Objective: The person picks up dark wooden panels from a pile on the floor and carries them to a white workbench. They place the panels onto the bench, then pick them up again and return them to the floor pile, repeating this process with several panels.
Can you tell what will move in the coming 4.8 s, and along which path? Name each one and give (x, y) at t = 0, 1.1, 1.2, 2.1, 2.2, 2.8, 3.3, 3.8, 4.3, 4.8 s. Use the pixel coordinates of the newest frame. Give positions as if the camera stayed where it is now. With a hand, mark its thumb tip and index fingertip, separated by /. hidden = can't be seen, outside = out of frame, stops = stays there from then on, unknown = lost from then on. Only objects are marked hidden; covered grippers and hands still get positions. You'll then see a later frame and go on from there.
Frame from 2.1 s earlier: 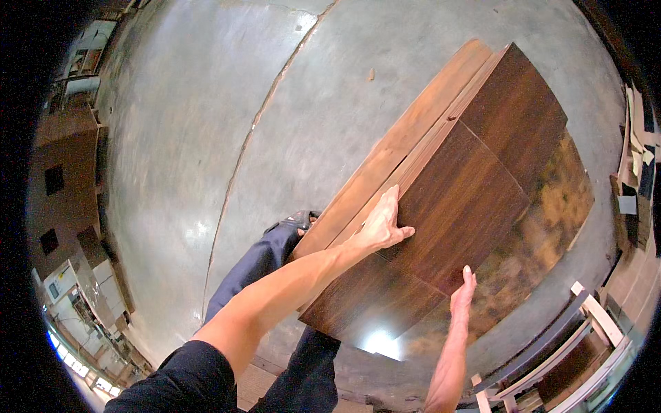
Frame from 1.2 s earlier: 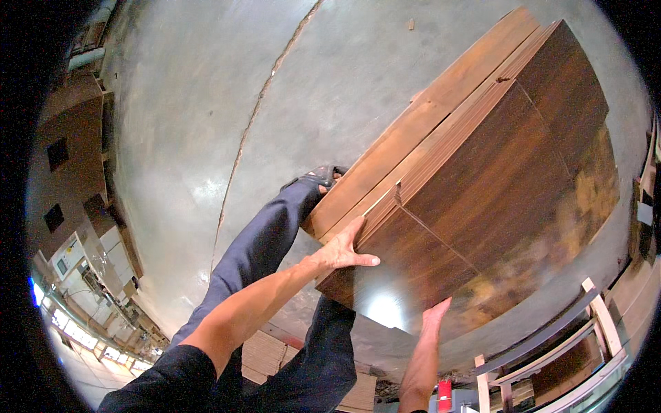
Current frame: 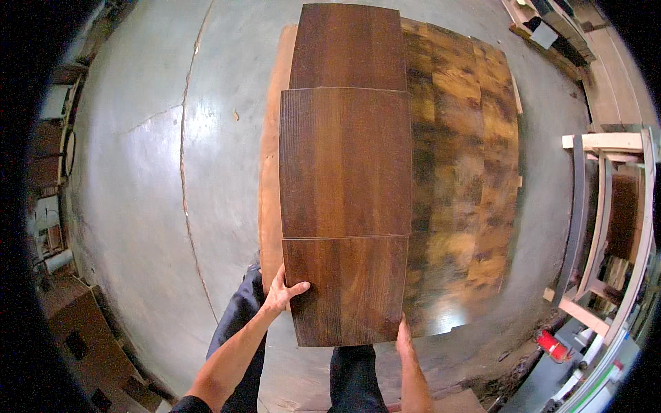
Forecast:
stack of dark wooden panels: (349, 46) (349, 46) (349, 46) (349, 46) (349, 46) (349, 46) (349, 46) (349, 46) (349, 53) (362, 58)
left hand: (310, 284)/(297, 260) (243, 295)/(222, 278) (235, 292)/(216, 275) (118, 304)/(117, 293) (107, 286)/(109, 277) (71, 134)/(76, 135) outside outside (407, 20)/(426, 36) (390, 31)/(398, 48)
right hand: (405, 313)/(396, 316) (399, 333)/(394, 330) (398, 356)/(393, 352) (223, 402)/(234, 394) (219, 404)/(226, 401) (107, 278)/(112, 275) (137, 178)/(141, 183) (253, 19)/(250, 18) (309, 21)/(299, 35) (299, 10)/(320, 13)

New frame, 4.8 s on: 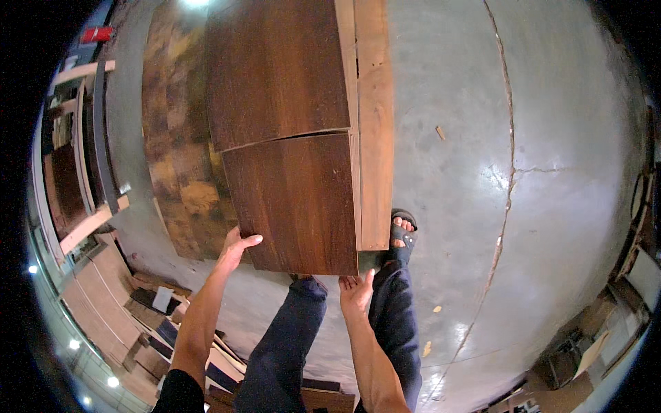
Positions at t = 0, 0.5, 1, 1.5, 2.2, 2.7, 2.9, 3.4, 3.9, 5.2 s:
stack of dark wooden panels: (294, 204) (287, 207) (290, 202) (289, 200) (298, 206) (312, 193) (295, 198) (293, 208) stops
left hand: (261, 239)/(257, 221) (258, 234)/(255, 217) (251, 215)/(247, 196) (254, 207)/(244, 183) (269, 236)/(259, 221) (276, 230)/(255, 211) (265, 258)/(251, 241) (240, 358)/(236, 356) (242, 392)/(240, 383) (197, 369)/(198, 366)
right hand: (374, 273)/(352, 268) (367, 265)/(353, 257) (374, 237)/(376, 229) (346, 212)/(359, 204) (358, 232)/(364, 221) (363, 229)/(370, 222) (383, 278)/(390, 260) (364, 388)/(371, 383) (332, 411)/(336, 399) (274, 401)/(279, 396)

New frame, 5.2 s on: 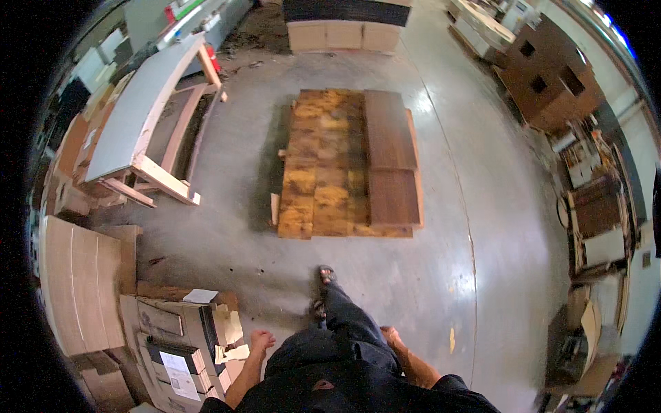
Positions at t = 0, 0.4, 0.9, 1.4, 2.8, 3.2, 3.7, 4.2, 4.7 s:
left hand: (270, 334)/(270, 333) (256, 300)/(257, 298) (220, 302)/(221, 302) (168, 238)/(168, 239) (120, 169)/(122, 185) (116, 176)/(114, 190) (111, 174)/(113, 187) stops
right hand: (377, 330)/(377, 331) (348, 257)/(352, 259) (290, 217)/(294, 222) (261, 218)/(261, 221) (204, 93)/(205, 96) (178, 76)/(180, 70) (173, 79)/(176, 69) stops

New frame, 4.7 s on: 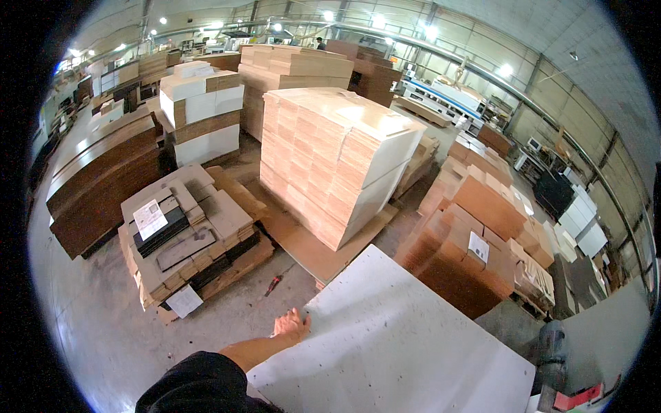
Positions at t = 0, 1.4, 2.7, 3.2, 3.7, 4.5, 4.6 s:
left hand: (309, 318)/(295, 317) (300, 319)/(286, 314) (286, 300)/(275, 293) (279, 303)/(270, 294) (292, 312)/(280, 308) (293, 308)/(279, 301) (293, 308)/(279, 301)

